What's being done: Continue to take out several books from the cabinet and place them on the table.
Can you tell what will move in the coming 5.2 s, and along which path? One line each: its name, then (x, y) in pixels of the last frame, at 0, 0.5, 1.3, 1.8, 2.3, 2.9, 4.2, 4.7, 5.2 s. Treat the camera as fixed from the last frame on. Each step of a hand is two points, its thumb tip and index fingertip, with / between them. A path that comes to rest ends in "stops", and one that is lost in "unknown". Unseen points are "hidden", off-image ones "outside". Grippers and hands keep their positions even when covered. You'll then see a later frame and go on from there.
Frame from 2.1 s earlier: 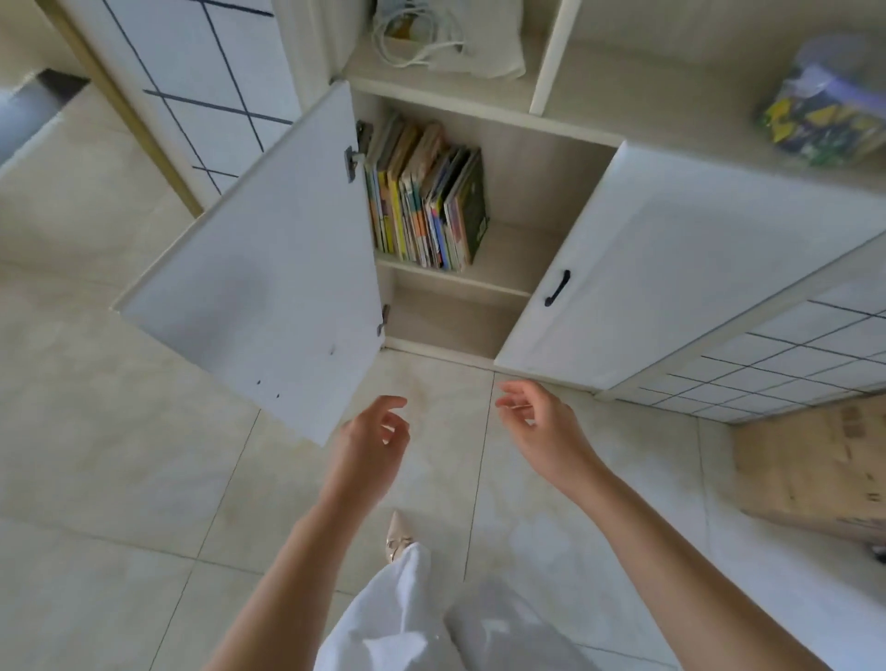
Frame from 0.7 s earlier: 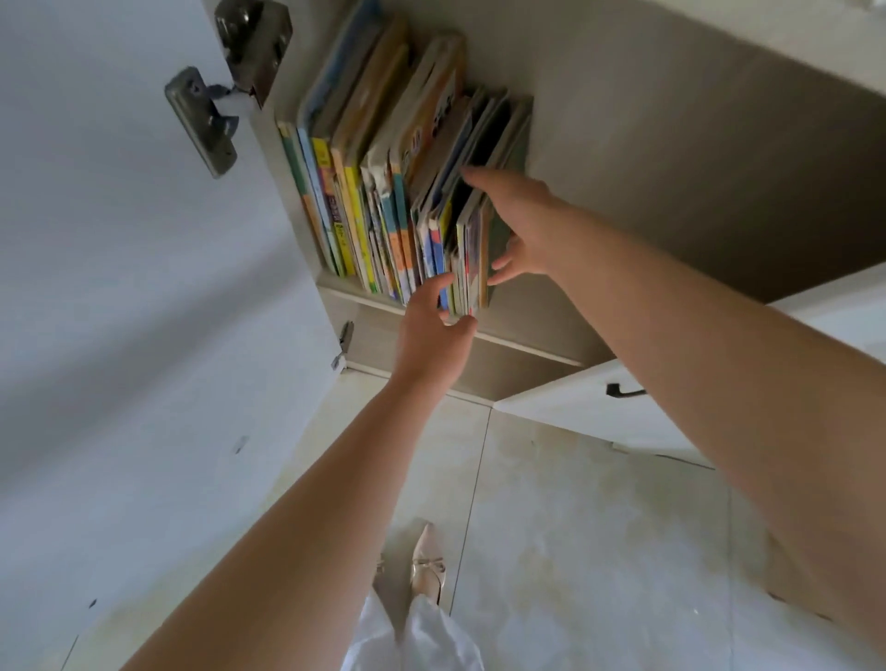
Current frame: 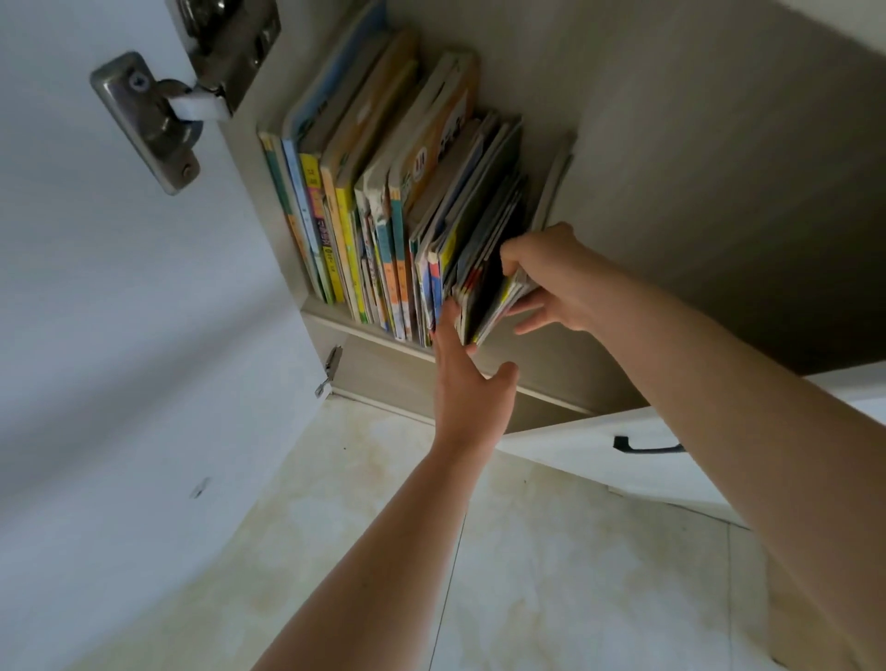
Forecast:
stack of books with dark green Warriors cover: (509, 238) (494, 224) (516, 237) (536, 241) (546, 244) (505, 333) (532, 506) hidden hidden
left hand: (515, 365)/(459, 293) (503, 368)/(438, 288) (493, 361)/(445, 291) (520, 345)/(488, 291) (520, 338)/(494, 304) (451, 412)/(454, 383) (431, 519)/(423, 445) outside unknown
right hand: (499, 273)/(519, 242) (457, 248)/(470, 240) (501, 270)/(512, 252) (533, 192)/(553, 213) (521, 270)/(552, 238) (570, 299)/(542, 316) (601, 440)/(590, 418) outside unknown

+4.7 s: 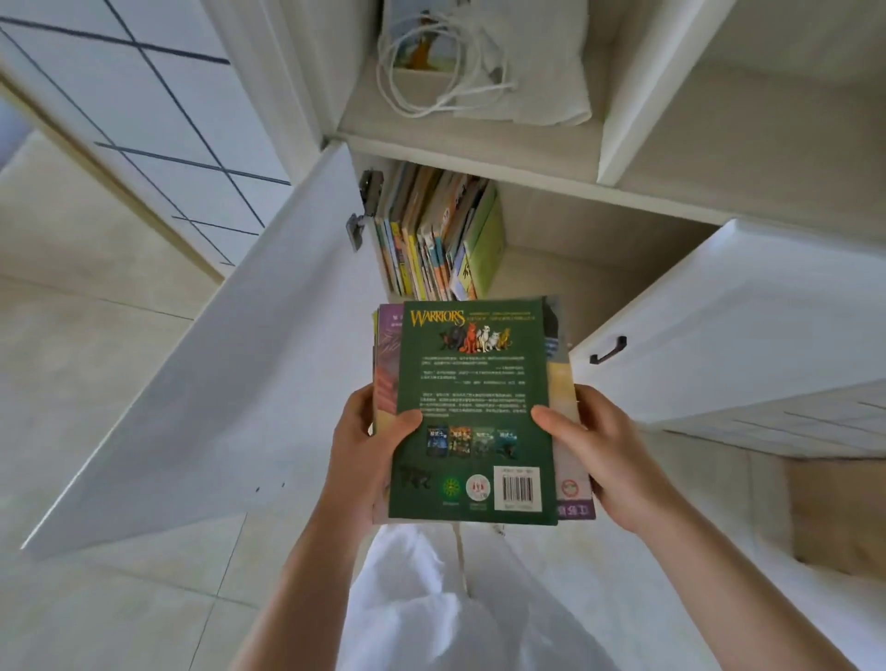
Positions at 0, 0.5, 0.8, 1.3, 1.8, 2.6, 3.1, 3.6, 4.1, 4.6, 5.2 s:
stack of books with dark green Warriors cover: (478, 411) (481, 507) outside outside hidden hidden hidden hidden hidden hidden hidden
left hand: (417, 414)/(401, 394) (440, 528)/(374, 503) outside outside unknown
right hand: (532, 406)/(539, 398) (527, 469)/(525, 451) (437, 628)/(432, 599) outside outside unknown

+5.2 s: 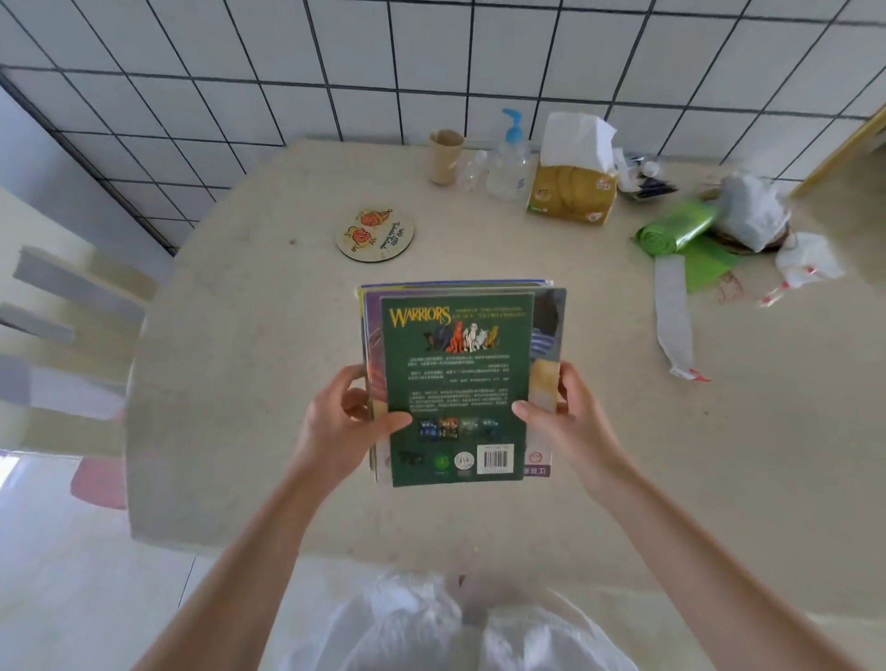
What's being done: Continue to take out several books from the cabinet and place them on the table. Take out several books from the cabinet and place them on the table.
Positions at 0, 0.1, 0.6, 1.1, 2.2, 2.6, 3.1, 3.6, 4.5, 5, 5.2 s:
stack of books with dark green Warriors cover: (461, 383) (462, 369) (456, 364) (456, 362) (448, 361) (448, 388) hidden hidden hidden hidden hidden
left hand: (407, 418)/(383, 377) (409, 392)/(392, 358) (413, 374)/(404, 356) (411, 372)/(400, 363) (426, 375)/(405, 318) (561, 500)/(592, 459) outside unknown
right hand: (514, 405)/(527, 372) (508, 383)/(524, 356) (498, 370)/(510, 363) (496, 371)/(511, 367) (523, 396)/(545, 375) (620, 600)/(630, 573) outside unknown

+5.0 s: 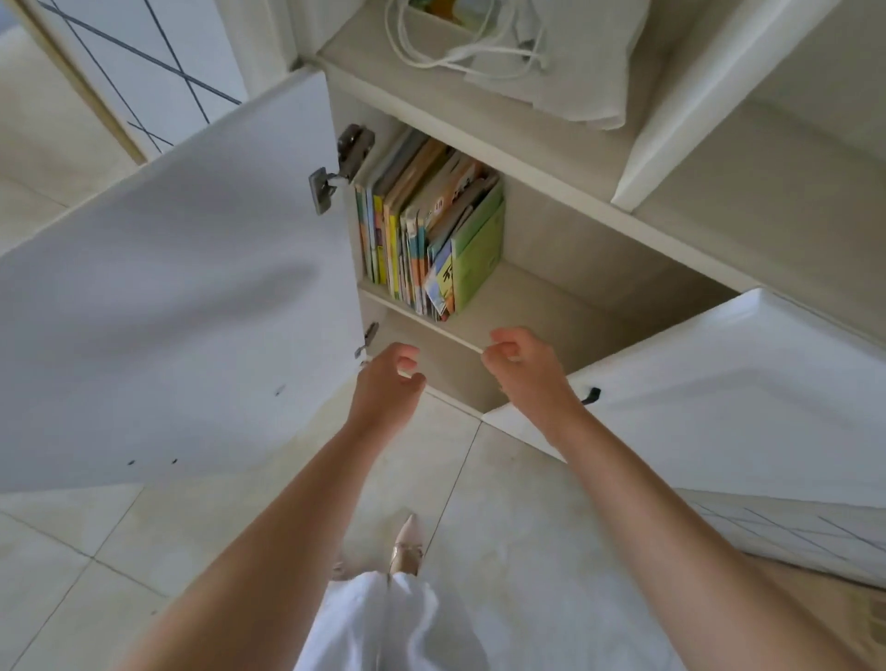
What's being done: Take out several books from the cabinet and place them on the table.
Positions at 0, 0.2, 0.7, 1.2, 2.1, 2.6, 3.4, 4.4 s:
stack of books with light green cover: (467, 246) (467, 246) (465, 238) (473, 242) (502, 251) (490, 295) (466, 323) (448, 365)
left hand: (416, 374)/(420, 351) (432, 331)/(422, 307) unknown
right hand: (489, 349)/(487, 335) (469, 298)/(478, 293) (449, 207)/(467, 219) (457, 224)/(471, 227) (475, 248)/(500, 239) (467, 289)/(496, 279) (484, 320)/(499, 266) (476, 334)/(477, 316)

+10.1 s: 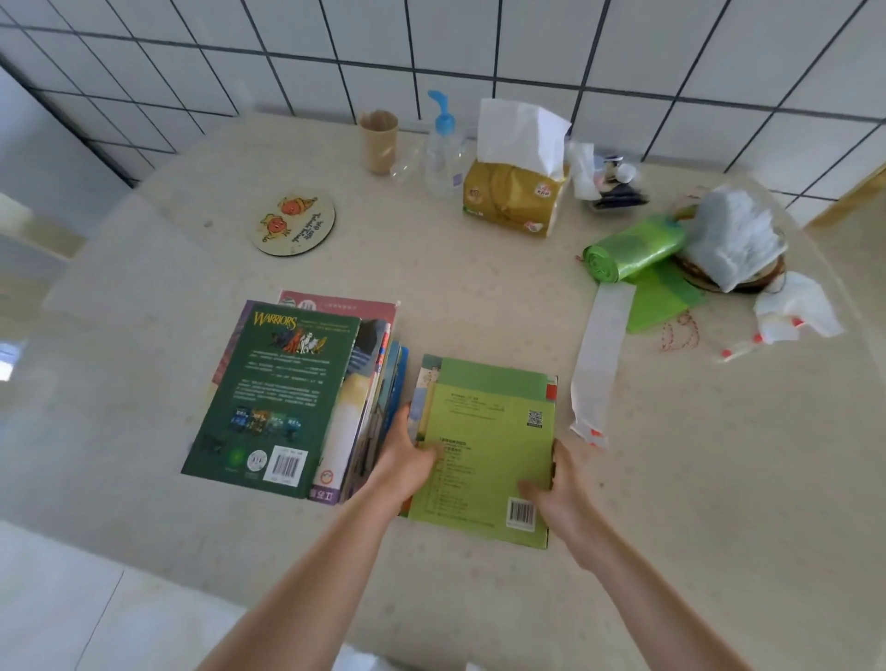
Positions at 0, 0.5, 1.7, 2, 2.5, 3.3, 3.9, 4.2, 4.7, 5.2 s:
stack of books with light green cover: (482, 450) (474, 450) (459, 450) (459, 450) (459, 450) hidden hidden hidden hidden hidden
left hand: (442, 444)/(422, 403) (433, 450)/(410, 413) (390, 509)/(410, 491) (370, 582)/(395, 578) outside outside unknown
right hand: (524, 488)/(530, 443) (517, 486)/(537, 444) (463, 558)/(485, 524) (423, 655)/(453, 619) outside unknown

